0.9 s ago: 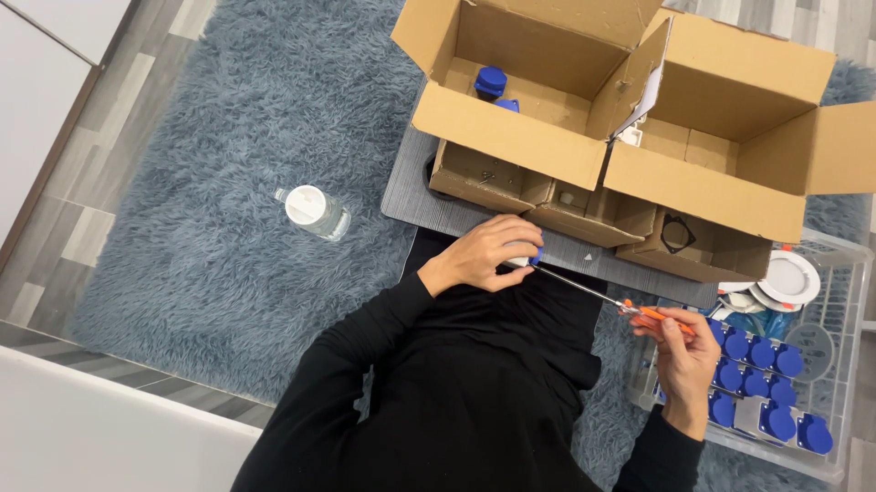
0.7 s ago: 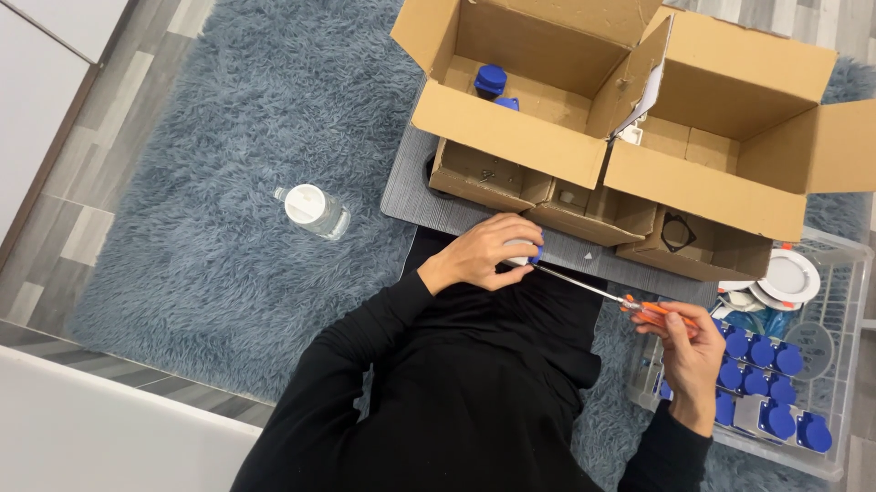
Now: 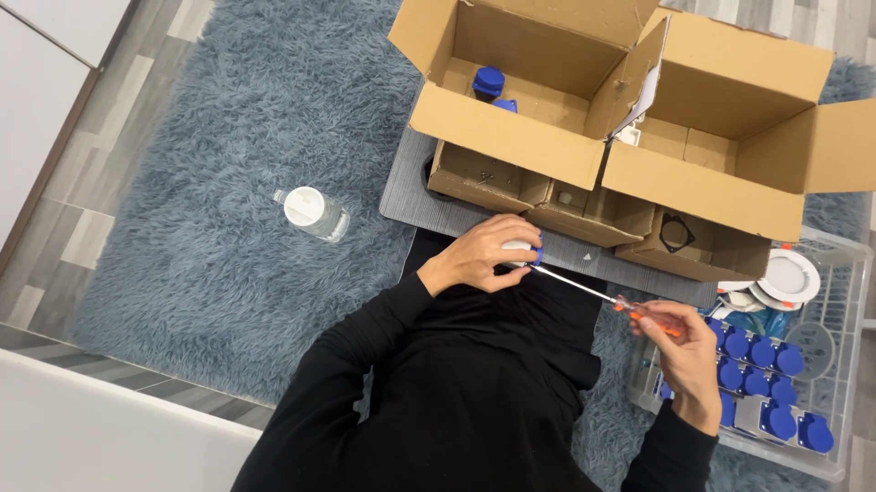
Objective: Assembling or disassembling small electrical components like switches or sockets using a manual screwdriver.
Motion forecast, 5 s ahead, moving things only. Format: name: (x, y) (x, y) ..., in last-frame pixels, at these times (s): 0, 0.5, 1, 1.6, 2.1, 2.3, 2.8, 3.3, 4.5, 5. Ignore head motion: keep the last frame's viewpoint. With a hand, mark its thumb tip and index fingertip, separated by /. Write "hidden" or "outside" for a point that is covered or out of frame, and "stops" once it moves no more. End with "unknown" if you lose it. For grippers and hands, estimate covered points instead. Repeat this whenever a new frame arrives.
orange-handled screwdriver: (619, 303) (616, 308) (613, 309) (613, 309) (614, 307) (614, 309) (611, 307) (609, 306) (624, 310) (574, 314)
left hand: (524, 268)/(533, 258) (524, 269)/(535, 262) (522, 270)/(539, 263) (524, 269)/(541, 264) (521, 271)/(539, 265) (520, 271)/(538, 264) (526, 268)/(536, 261) (524, 266)/(536, 259) (535, 263)/(547, 252) (501, 215)/(515, 210)
right hand: (644, 326)/(652, 307) (645, 318)/(650, 294) (650, 309)/(635, 304) (660, 309)/(640, 302) (654, 314)/(645, 298) (649, 314)/(644, 301) (649, 306)/(640, 302) (660, 304)/(639, 301) (660, 326)/(657, 314) (607, 326)/(602, 315)

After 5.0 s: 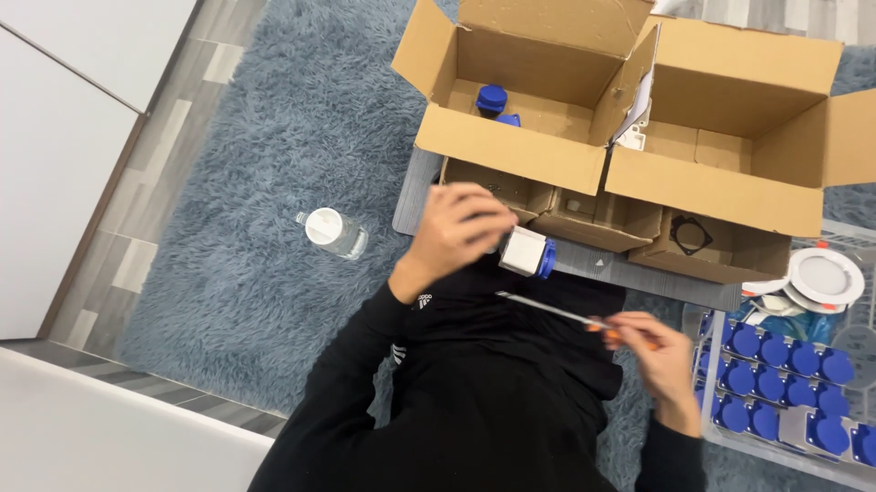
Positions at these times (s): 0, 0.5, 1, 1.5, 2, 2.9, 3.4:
orange-handled screwdriver: (586, 321) (526, 324) (517, 332) (524, 333) (526, 337) (515, 348) (515, 348)
blue socket cover: (546, 258) (546, 258) (546, 258) (541, 264) (532, 254) (545, 311) (505, 292)
black rubber gasket: hidden hidden hidden hidden hidden (567, 304) (744, 244)
left hand: (501, 226)/(513, 220) (492, 200)/(488, 196) (530, 280)/(556, 259) (526, 283)/(556, 265) (524, 280)/(546, 250) (548, 339)/(551, 310) (512, 321)/(502, 281)
right hand: (622, 333)/(617, 322) (546, 332)/(547, 320) (537, 346)/(533, 329) (546, 346)/(545, 332) (547, 353)/(542, 333) (582, 300)/(571, 299) (771, 260)/(768, 248)

